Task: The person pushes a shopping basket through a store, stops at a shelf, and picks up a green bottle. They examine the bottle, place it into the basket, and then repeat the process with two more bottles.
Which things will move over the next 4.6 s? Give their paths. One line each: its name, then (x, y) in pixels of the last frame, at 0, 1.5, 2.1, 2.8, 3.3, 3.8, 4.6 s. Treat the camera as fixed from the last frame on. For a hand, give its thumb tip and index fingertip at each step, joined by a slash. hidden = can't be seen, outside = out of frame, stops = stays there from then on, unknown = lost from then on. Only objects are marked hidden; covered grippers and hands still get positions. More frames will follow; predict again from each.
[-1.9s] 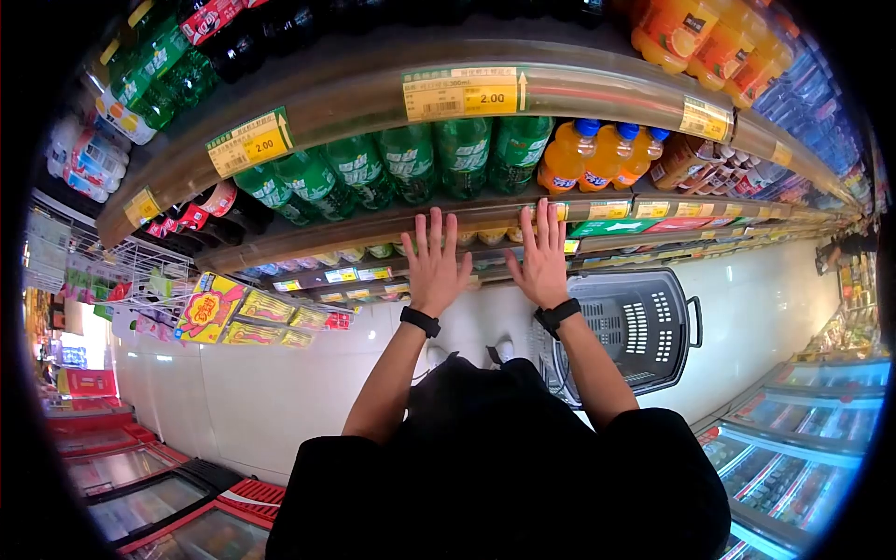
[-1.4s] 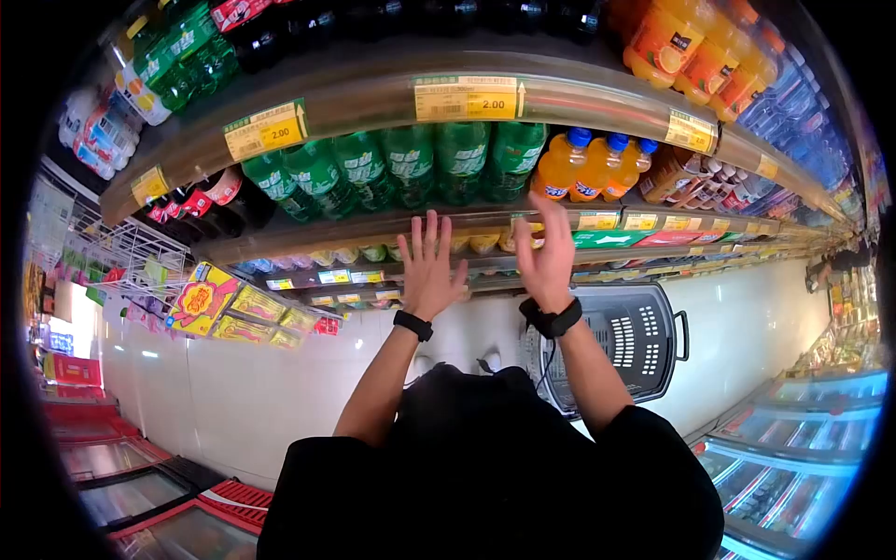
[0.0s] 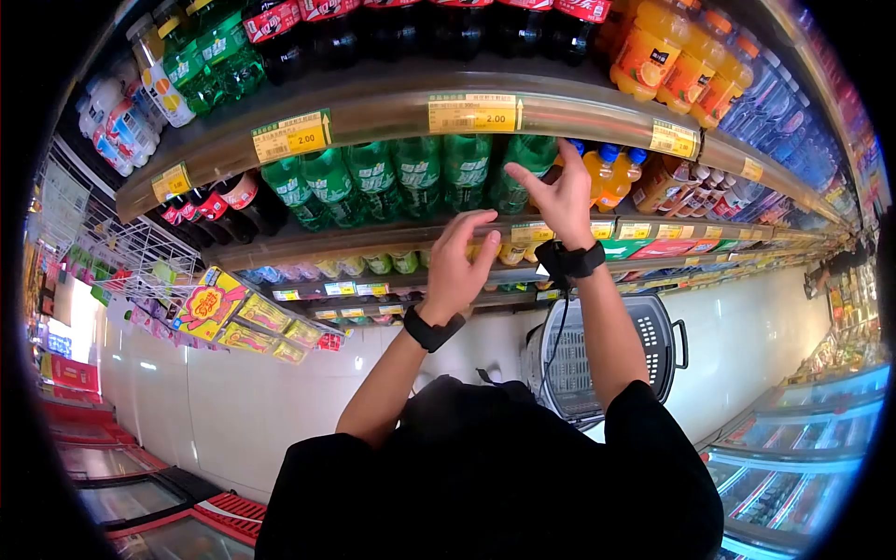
green Sprite bottle with yellow cap: (524, 171) (508, 264) (543, 324) (612, 417) (639, 445) (673, 424) (672, 390)
left hand: (495, 236)/(492, 213) (493, 292)/(484, 249) (516, 352)/(516, 299) (611, 466)/(621, 418) (644, 490)/(650, 450) (678, 456)/(685, 420) (680, 407)/(678, 375)
right hand: (513, 168)/(547, 138) (519, 281)/(536, 243) (533, 354)/(567, 315) (628, 469)/(653, 437) (656, 491)/(674, 463) (687, 457)/(703, 432) (683, 408)/(694, 385)

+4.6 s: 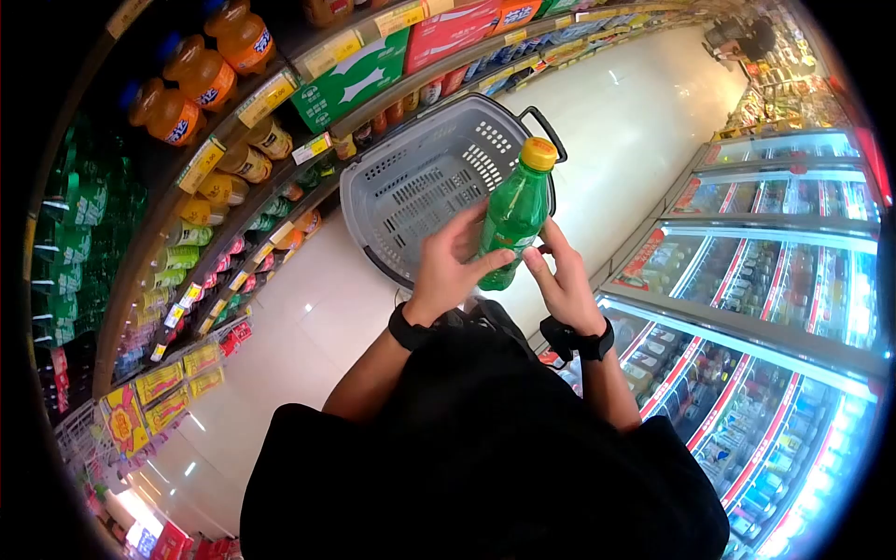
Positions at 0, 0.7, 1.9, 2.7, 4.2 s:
green Sprite bottle with yellow cap: (514, 217) (550, 177) (524, 173) (522, 151) (497, 174)
left hand: (511, 256)/(491, 202) (559, 209)/(520, 172) (532, 203)/(496, 174) (536, 168)/(506, 152) (483, 167)/(478, 175)
right hand: (524, 252)/(534, 205) (574, 196)/(560, 168) (550, 187)/(534, 158) (538, 161)/(525, 143) (502, 152)/(492, 165)

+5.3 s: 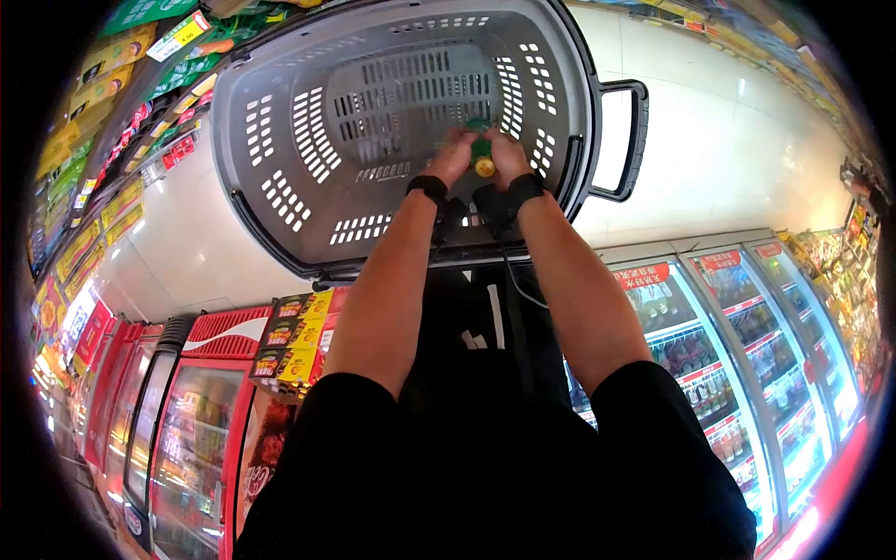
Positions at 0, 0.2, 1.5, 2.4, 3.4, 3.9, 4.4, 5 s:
left hand: (474, 130)/(472, 129) (471, 132)/(469, 132) (458, 139)/(464, 144) (326, 434)/(351, 390) (183, 472)/(185, 457) (157, 449)/(158, 433) (93, 416)/(93, 395) unknown
right hand: (486, 128)/(478, 133) (482, 129)/(474, 134) (492, 125)/(501, 118) (477, 355)/(451, 315) (223, 460)/(213, 448) (176, 432)/(169, 421) (104, 381)/(100, 368) (66, 359)/(68, 339)

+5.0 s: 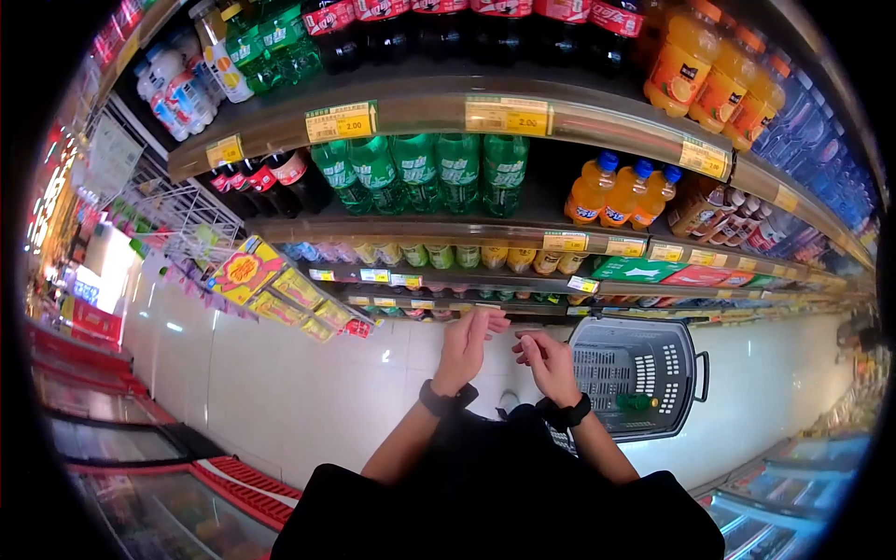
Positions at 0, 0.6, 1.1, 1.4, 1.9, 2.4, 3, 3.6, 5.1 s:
green Sprite bottle with yellow cap: (504, 172) (504, 172) (504, 172) (503, 174) (515, 173) (519, 173) (531, 170) (523, 208) (613, 483)
left hand: (484, 312)/(500, 314) (464, 239)/(471, 216) (492, 220)/(484, 184) (495, 214)/(480, 182) (506, 207)/(487, 176) (511, 204)/(494, 175) (511, 212)/(504, 178) (502, 257)/(495, 219) (566, 516)/(588, 481)
right hand: (525, 340)/(518, 337) (501, 259)/(505, 245) (505, 217)/(534, 184) (501, 217)/(528, 181) (510, 200)/(535, 171) (513, 196)/(534, 169) (525, 201)/(547, 173) (511, 254)/(540, 229) (580, 523)/(613, 504)

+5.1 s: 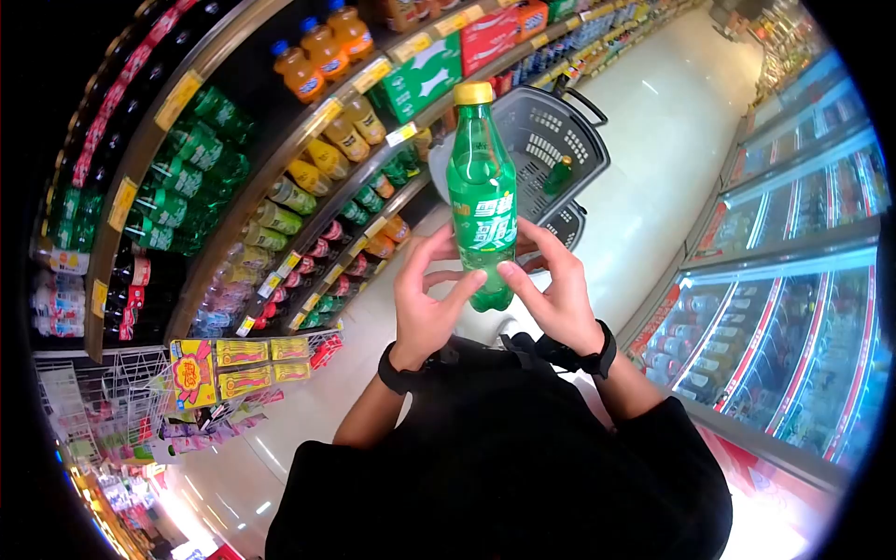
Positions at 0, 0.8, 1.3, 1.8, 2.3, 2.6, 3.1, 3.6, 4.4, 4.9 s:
green Sprite bottle with yellow cap: (483, 200) (618, 135) (597, 94) (637, 87) (635, 93) (621, 85) (584, 73) (567, 75) (574, 61) (569, 65)
left hand: (484, 275)/(456, 222) (597, 206)/(579, 152) (586, 157)/(568, 115) (642, 141)/(612, 106) (650, 148)/(614, 117) (637, 139)/(600, 108) (605, 124)/(566, 98) (587, 123)/(553, 101) (602, 100)/(565, 90) (595, 97)/(560, 90)
right hand: (502, 267)/(513, 219) (613, 207)/(628, 165) (602, 155)/(609, 124) (651, 137)/(644, 108) (656, 138)/(639, 108) (644, 129)/(626, 102) (613, 115)/(598, 89) (598, 114)/(585, 91) (605, 87)/(583, 72) (593, 82)/(577, 75)

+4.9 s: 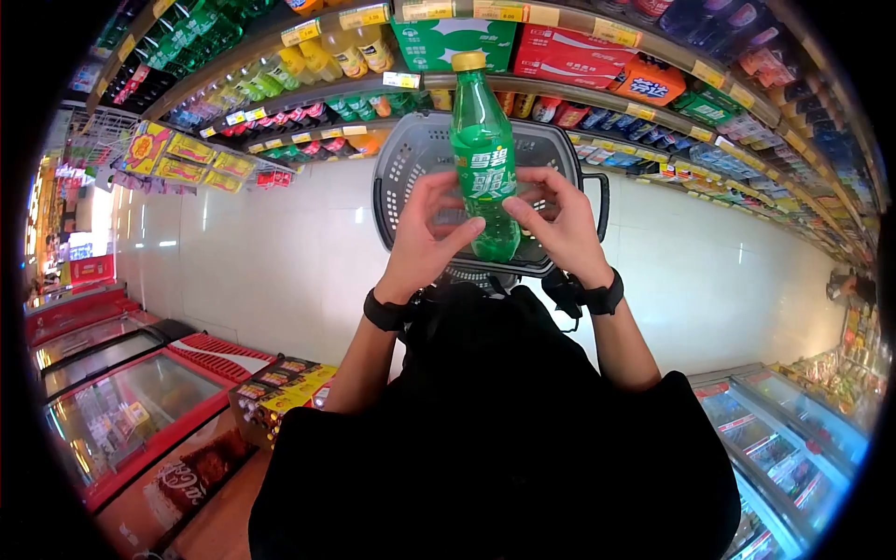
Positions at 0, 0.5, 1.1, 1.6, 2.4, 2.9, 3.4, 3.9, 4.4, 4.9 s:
green Sprite bottle with yellow cap: (484, 161) (494, 160) (507, 164) (505, 179) (503, 202) (498, 217) (492, 223) (492, 234) (492, 236) (495, 228)
left hand: (482, 224)/(461, 178) (480, 213)/(467, 172) (484, 202)/(479, 160) (486, 193)/(487, 175) (487, 187)/(488, 199) (487, 201)/(486, 212) (490, 205)/(485, 216) (491, 219)/(486, 227) (489, 222)/(486, 231) (491, 227)/(489, 234)
right hand: (508, 205)/(514, 178) (507, 209)/(519, 182) (521, 197)/(528, 169) (528, 193)/(527, 182) (523, 194)/(514, 200) (511, 202)/(503, 210) (499, 211)/(497, 220) (493, 228)/(495, 231) (494, 227)/(498, 233) (493, 224)/(504, 229)

